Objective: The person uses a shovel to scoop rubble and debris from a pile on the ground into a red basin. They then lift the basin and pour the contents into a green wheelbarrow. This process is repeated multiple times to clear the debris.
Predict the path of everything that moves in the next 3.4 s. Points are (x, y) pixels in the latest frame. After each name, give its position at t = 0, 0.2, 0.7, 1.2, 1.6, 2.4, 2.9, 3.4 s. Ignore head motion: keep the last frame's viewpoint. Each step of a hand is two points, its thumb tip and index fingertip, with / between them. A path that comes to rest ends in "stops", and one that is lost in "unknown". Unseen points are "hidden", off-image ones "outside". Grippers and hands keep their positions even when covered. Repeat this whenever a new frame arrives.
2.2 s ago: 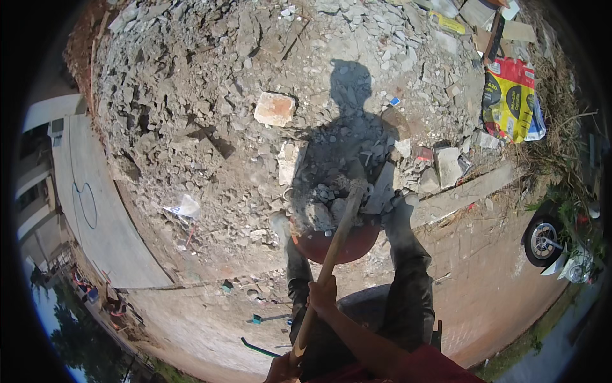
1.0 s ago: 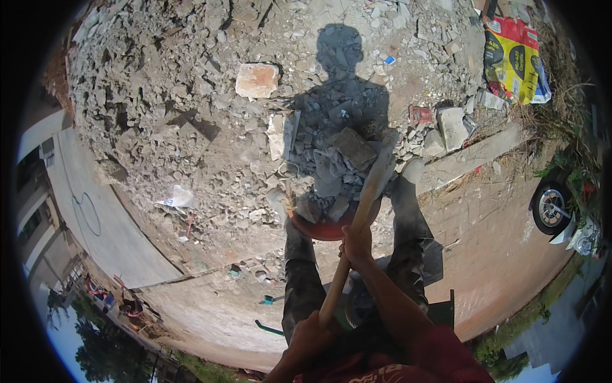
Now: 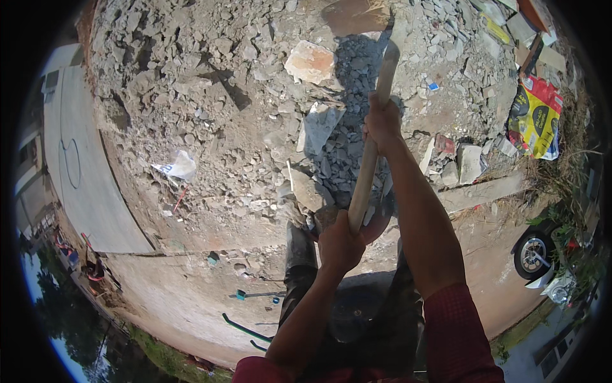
wooden-handled hoe: (378, 107) (373, 161) (389, 241) (358, 144) (380, 250) (412, 153) (364, 260) (417, 237)
left hand: (355, 235)/(348, 225) (354, 287)/(346, 277) (335, 356)/(325, 352) (352, 275)/(344, 269) (341, 353)/(329, 348) (383, 262)/(377, 251) (314, 357)/(300, 347) (352, 335)/(344, 323)
right hand: (370, 92)/(372, 107) (363, 165)/(364, 176) (372, 258)/(373, 264) (343, 154)/(349, 161) (362, 260)/(364, 264) (408, 152)/(406, 161) (347, 260)/(351, 263) (400, 242)/(405, 243)

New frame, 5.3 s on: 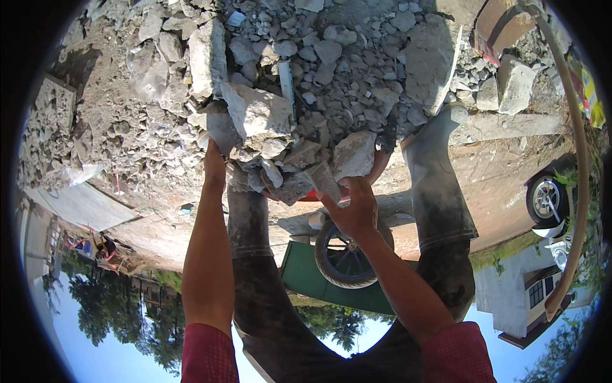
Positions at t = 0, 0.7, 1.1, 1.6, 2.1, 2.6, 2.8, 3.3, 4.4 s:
red plastic scoop basin: (306, 148) (309, 146) (312, 142) (327, 163) (363, 369) (323, 364) (342, 338) (341, 297) (313, 269)
left hand: (212, 135)/(224, 135) (213, 129)/(235, 128) (211, 128)/(235, 125) (209, 189)/(231, 163) outside unknown
right hand: (324, 197)/(343, 181) (405, 109)/(403, 126) (403, 109)/(391, 120) (431, 143)/(414, 145) (502, 373)/(483, 361) (396, 370)/(380, 356) (368, 350)/(354, 338) (316, 319)/(311, 313) (283, 278)/(282, 274)

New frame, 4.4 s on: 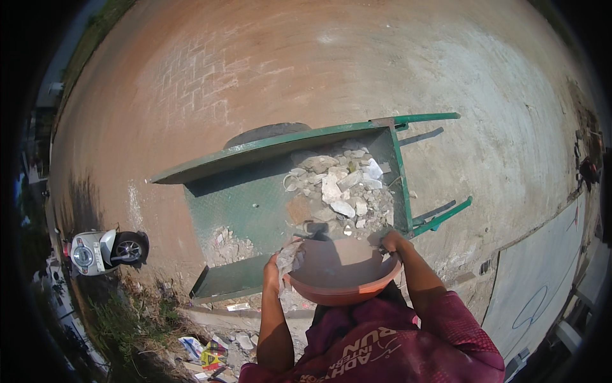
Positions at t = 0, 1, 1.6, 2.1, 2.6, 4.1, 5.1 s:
red plastic scoop basin: (339, 260) (312, 303) (331, 356) (390, 344) (379, 339) stops
green wheelbarrow cart: (296, 199) (296, 199) (296, 199) (296, 199) (296, 199) (296, 199) (286, 191)
left hand: (277, 252)/(287, 251) (319, 364)/(291, 356) (361, 370)/(357, 370) (407, 353)/(412, 352) (395, 350)/(399, 352) (392, 346)/(394, 346) (388, 348)/(395, 347)
right hand: (386, 246)/(386, 244) (346, 232)/(337, 219) (304, 310)/(300, 294) (336, 284)/(333, 273) (375, 282)/(374, 271) (379, 282)/(379, 268) (380, 285)/(378, 280)

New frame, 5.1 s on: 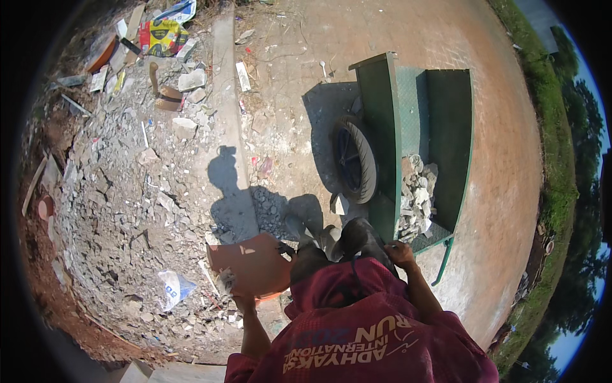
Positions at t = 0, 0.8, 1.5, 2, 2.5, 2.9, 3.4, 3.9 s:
red plastic scoop basin: (251, 266) (247, 260) (236, 246) (243, 255) (220, 257) (192, 227) (227, 189) (219, 191)
green wheelbarrow cart: (411, 158) (412, 156) (402, 156) (341, 138) stops
left hand: (245, 285)/(235, 291) (242, 276)/(225, 281) (234, 268)/(213, 260) (239, 280)/(225, 284) (220, 289)/(215, 298) (182, 260)/(181, 268) (205, 221)/(208, 226) (212, 216)/(212, 219)
right hand: (383, 250)/(385, 247) (383, 249)/(384, 247) (376, 249)/(378, 247) (371, 223)/(370, 219) (256, 130)/(258, 133) (185, 145)/(192, 143) (218, 154)/(224, 148) (170, 132)/(162, 127)

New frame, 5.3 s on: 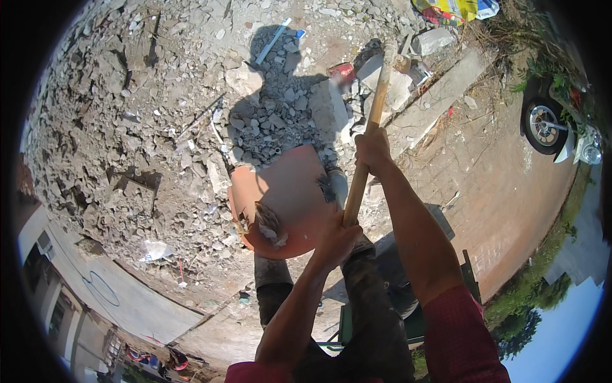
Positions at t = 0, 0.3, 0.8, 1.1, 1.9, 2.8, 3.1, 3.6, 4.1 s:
wooden-handled hoe: (371, 132) (291, 172) (274, 259) (380, 184) (294, 234) (264, 250) (234, 132) (239, 235) (252, 246)
left hand: (358, 231)/(354, 229) (294, 289)/(292, 279) (266, 369)/(261, 359) (321, 317)/(318, 303) (302, 307)/(297, 300) (263, 344)/(254, 338) (261, 232)/(253, 224) (278, 327)/(269, 325) (259, 342)/(257, 340)
right hand: (358, 137)/(369, 135) (287, 178)/(297, 176) (260, 264)/(267, 265) (356, 179)/(364, 181) (301, 216)/(305, 218) (267, 238)/(270, 245) (244, 105)/(252, 114) (255, 229)/(263, 231) (248, 267)/(259, 266)

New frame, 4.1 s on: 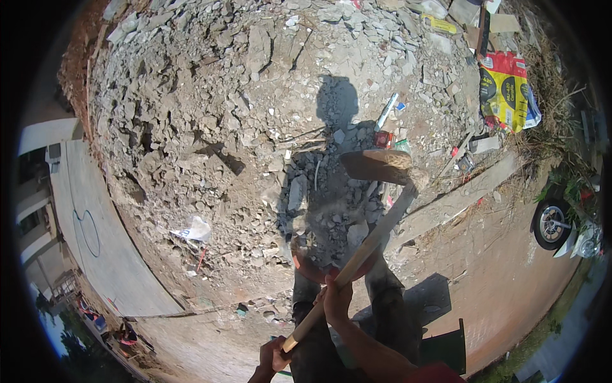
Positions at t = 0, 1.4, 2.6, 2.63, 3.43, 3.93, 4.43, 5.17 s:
wooden-handled hoe: (363, 251) (352, 189) (394, 219) (395, 202) (349, 262) (371, 263) (414, 214) (346, 285)
left hand: (287, 348)/(285, 346) (343, 305)/(337, 301) (372, 323)/(367, 315) (370, 313)/(365, 304) (324, 353)/(315, 347) (298, 362)/(295, 359) (377, 280)/(374, 269) (304, 378)/(295, 369)
right hand: (324, 273)/(330, 275) (351, 205)/(342, 221) (378, 235)/(380, 244) (379, 222)/(381, 231) (337, 261)/(341, 266) (339, 291)/(343, 292) (403, 212)/(400, 220) (342, 270)/(342, 274)

